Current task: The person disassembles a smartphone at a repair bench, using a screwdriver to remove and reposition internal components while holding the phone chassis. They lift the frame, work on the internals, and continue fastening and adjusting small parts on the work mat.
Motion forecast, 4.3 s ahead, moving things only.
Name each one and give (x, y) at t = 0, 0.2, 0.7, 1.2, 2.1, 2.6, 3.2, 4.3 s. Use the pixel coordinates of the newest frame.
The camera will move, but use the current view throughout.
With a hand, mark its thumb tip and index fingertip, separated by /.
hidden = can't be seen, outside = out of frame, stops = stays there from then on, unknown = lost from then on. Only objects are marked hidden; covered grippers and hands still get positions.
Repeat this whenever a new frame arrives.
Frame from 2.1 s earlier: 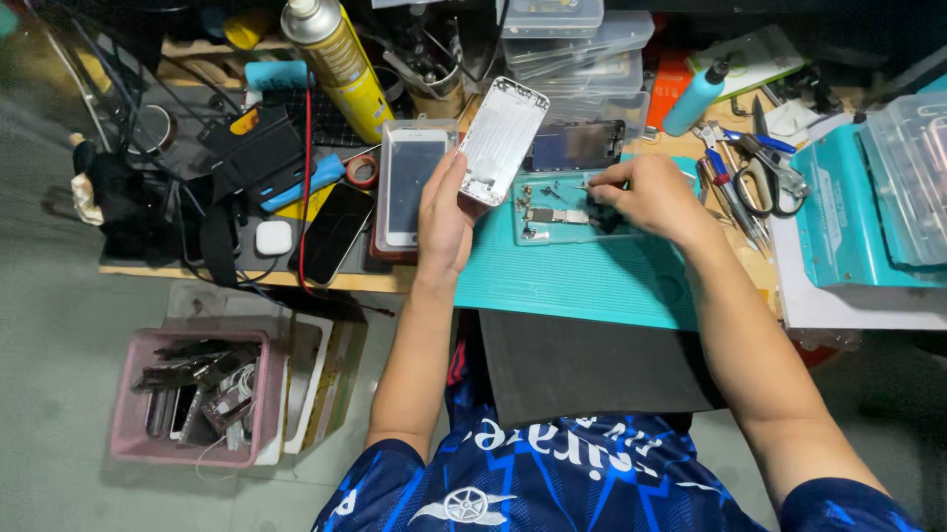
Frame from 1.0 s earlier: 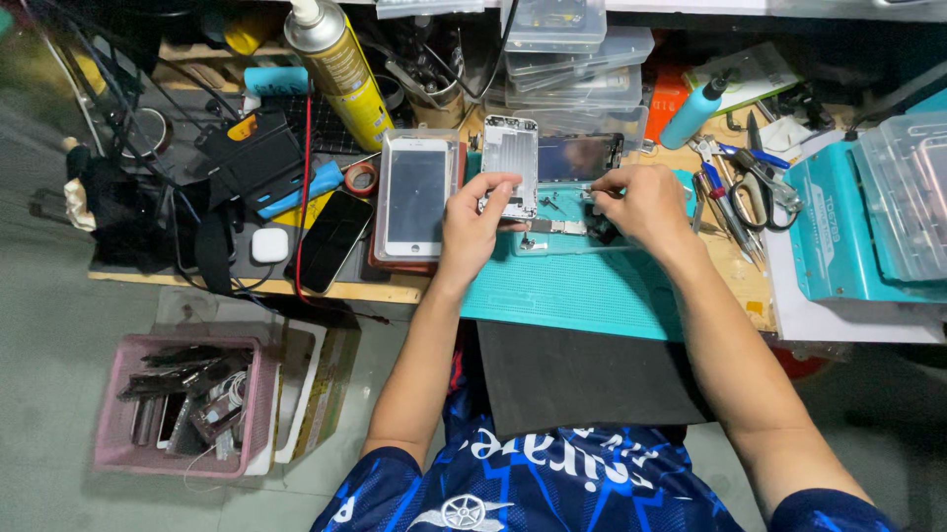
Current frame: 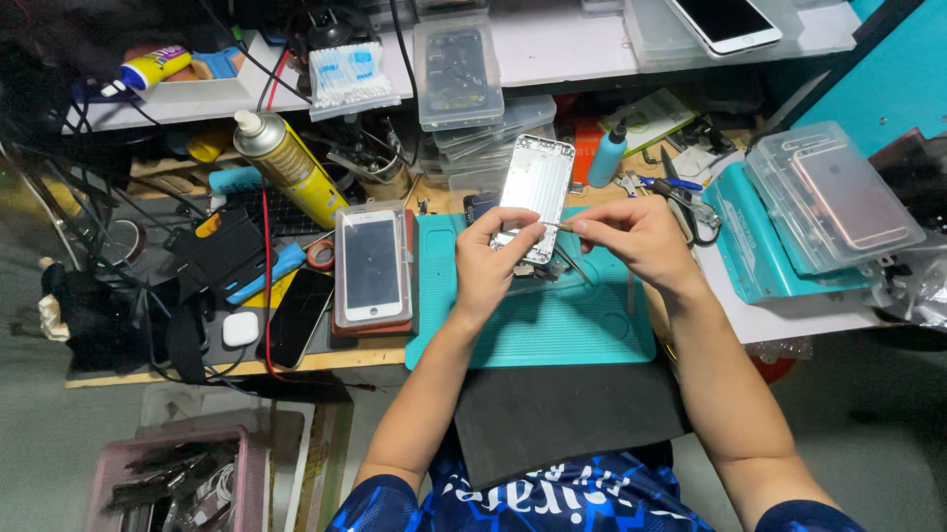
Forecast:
silver phone chassis: (534, 197) (536, 199) (522, 210) (514, 220) (506, 224) (502, 223) (498, 223) (494, 226)
brass precision screwdriver: (589, 231) (587, 232) (574, 240) (565, 247) (556, 251) (550, 250) stops
left hand: (539, 230)/(536, 217) (538, 231)/(537, 220) (525, 242)/(523, 235) (515, 249)/(515, 242) (507, 254)/(506, 247) (503, 255)/(501, 245) stops
right hand: (581, 227)/(571, 224) (580, 228)/(570, 226) (564, 244)/(560, 236) (553, 252)/(551, 245) (546, 255)/(543, 246) (541, 254)/(538, 245) stops

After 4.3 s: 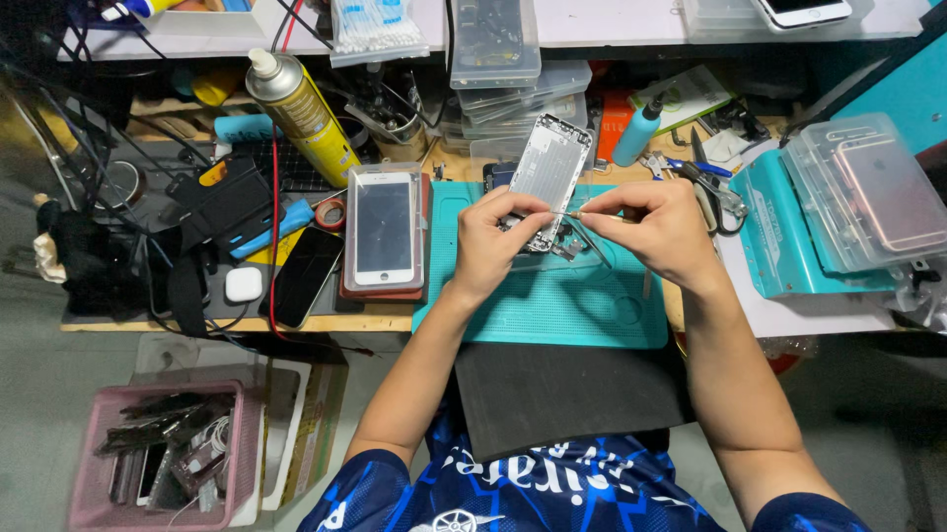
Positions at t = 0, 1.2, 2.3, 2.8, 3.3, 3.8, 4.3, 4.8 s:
silver phone chassis: (546, 180) (465, 158) (462, 176) (468, 162) (474, 162) (532, 161) (554, 164) (548, 167)
brass precision screwdriver: (602, 216) (593, 201) (529, 197) (566, 182) (564, 186) (622, 159) (623, 167) (621, 168)
left hand: (547, 217)/(545, 208) (456, 186)/(440, 143) (449, 207)/(437, 165) (456, 192)/(443, 151) (464, 188)/(466, 155) (541, 199)/(538, 175) (556, 214)/(558, 197) (551, 212)/(549, 202)
right hand: (591, 219)/(587, 209) (596, 194)/(576, 188) (522, 214)/(521, 216) (551, 191)/(556, 186) (547, 195)/(550, 191) (612, 164)/(611, 155) (617, 170)/(617, 164) (609, 171)/(609, 166)

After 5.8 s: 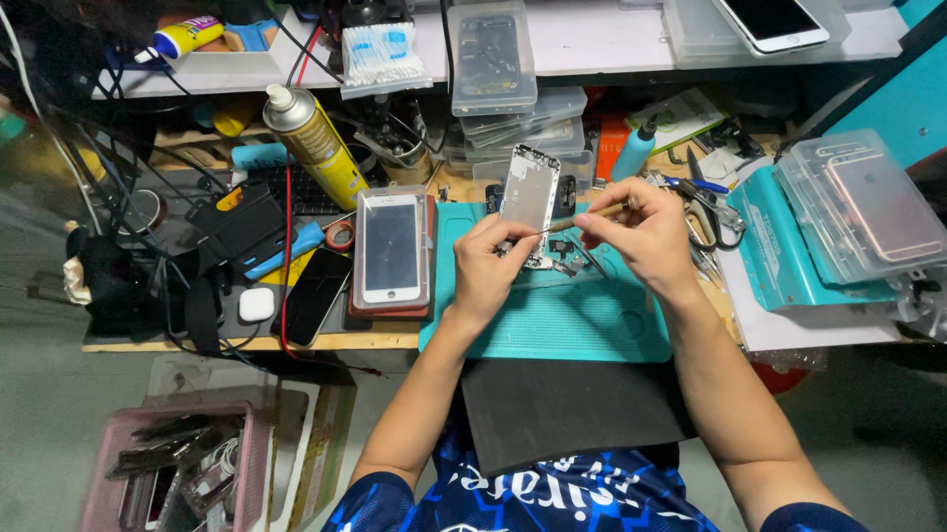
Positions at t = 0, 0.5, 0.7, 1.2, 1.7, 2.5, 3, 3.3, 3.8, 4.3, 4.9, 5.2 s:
silver phone chassis: (527, 202) (535, 221) (542, 224) (528, 209) (539, 185) (546, 176) (547, 176) (548, 179) (551, 179) (573, 163) stops
brass precision screwdriver: (587, 217) (584, 237) (581, 237) (594, 222) (563, 224) (553, 225) (553, 225) (553, 227) (559, 228) (587, 214) stops
left hand: (537, 238)/(532, 231) (532, 246)/(529, 238) (534, 246)/(528, 230) (515, 227)/(497, 192) (515, 232)/(512, 184) (516, 228)/(515, 179) (516, 229)/(513, 178) (520, 229)/(518, 181) (521, 228)/(520, 180) (542, 211)/(543, 163) stops
right hand: (585, 219)/(592, 212) (565, 244)/(562, 235) (566, 244)/(563, 235) (580, 232)/(574, 215) (554, 231)/(550, 214) (548, 232)/(543, 216) (546, 232)/(543, 216) (542, 232)/(545, 217) (547, 236)/(548, 214) (570, 220)/(576, 201) (572, 229)/(574, 205) (571, 230)/(575, 206)

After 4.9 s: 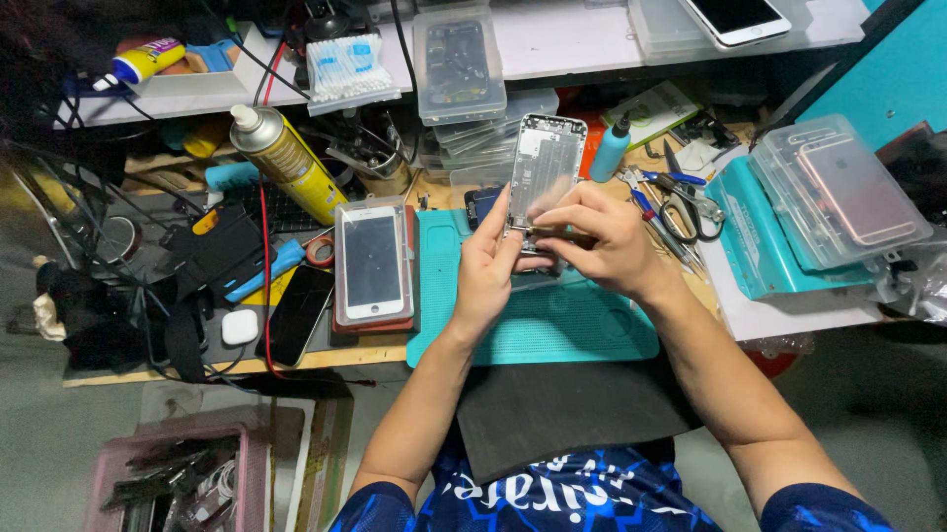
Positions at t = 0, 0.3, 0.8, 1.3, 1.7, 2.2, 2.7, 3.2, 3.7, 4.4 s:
silver phone chassis: (543, 183) (545, 184) (536, 185) (526, 191) (517, 187) (510, 190) (524, 190) (523, 196) (521, 196) (470, 222)
brass precision screwdriver: (559, 231) (561, 232) (556, 234) (541, 237) (534, 234) (529, 239) (552, 222) (547, 224) (548, 222) (561, 211)
left hand: (518, 231)/(513, 182) (518, 233)/(514, 183) (514, 232)/(508, 184) (503, 236)/(499, 190) (496, 230)/(490, 186) (493, 233)/(495, 191) (486, 231)/(497, 199) (474, 229)/(471, 218) (476, 230)/(471, 219) (487, 237)/(491, 219)
right hand: (547, 245)/(547, 221) (546, 246)/(548, 222) (538, 241)/(541, 224) (526, 248)/(528, 234) (520, 247)/(521, 228) (518, 246)/(515, 226) (537, 217)/(550, 229) (528, 224)/(543, 250) (528, 225)/(539, 250) (540, 220)/(539, 233)

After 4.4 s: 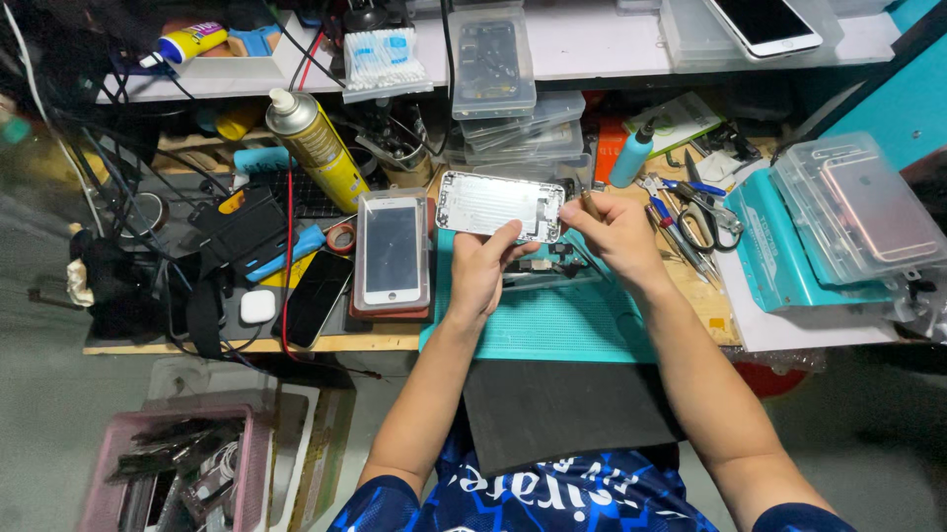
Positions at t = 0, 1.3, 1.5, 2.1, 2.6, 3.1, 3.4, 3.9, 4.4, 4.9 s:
silver phone chassis: (500, 207) (533, 245) (532, 245) (533, 242) (530, 242) (562, 235) (564, 233) (552, 239) (549, 243) (544, 246)
brass precision screwdriver: (587, 201) (602, 201) (601, 201) (599, 199) (596, 201) (625, 202) (630, 198) (619, 200) (615, 202) (607, 204)
left hand: (516, 222)/(520, 206) (521, 224)/(520, 204) (521, 223)/(519, 206) (518, 215)/(517, 208) (517, 215)/(515, 210) (551, 205)/(549, 203) (555, 206)/(552, 204) (537, 219)/(533, 213) (538, 217)/(538, 203) (542, 215)/(536, 193)
right hand: (567, 209)/(564, 221) (581, 210)/(579, 221) (579, 210)/(577, 220) (579, 206)/(574, 219) (578, 210)/(572, 224) (604, 208)/(605, 225) (608, 204)/(603, 215) (598, 207)/(596, 220) (593, 210)/(589, 217) (587, 214)/(581, 219)

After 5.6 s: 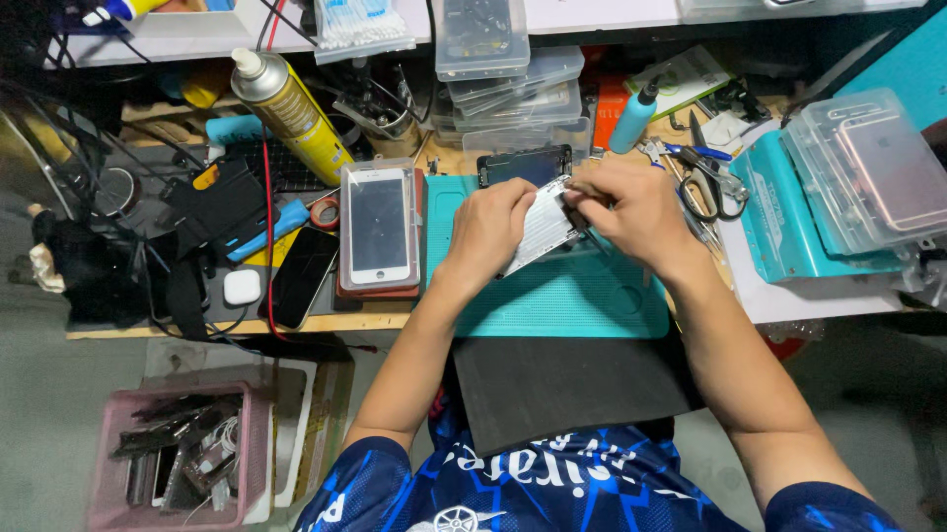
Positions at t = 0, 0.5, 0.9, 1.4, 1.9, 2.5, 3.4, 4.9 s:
silver phone chassis: (540, 231) (534, 234) (520, 240) (524, 244) (526, 247) (525, 249) (520, 254) (519, 259)
brass precision screwdriver: (589, 191) (561, 196) (540, 200) (543, 201) (555, 195) (552, 204) stops
left hand: (531, 193)/(531, 192) (527, 197)/(528, 199) (515, 206)/(516, 206) (519, 210)/(521, 206) (521, 210)/(522, 208) (522, 214)/(525, 209) (519, 218)/(521, 215) (521, 229)/(510, 229)
right hand: (579, 197)/(575, 182) (554, 202)/(560, 195) (539, 212)/(544, 198) (543, 217)/(546, 205) (551, 210)/(548, 200) (550, 218)/(553, 208) (536, 223)/(545, 212) (545, 224)/(548, 212)

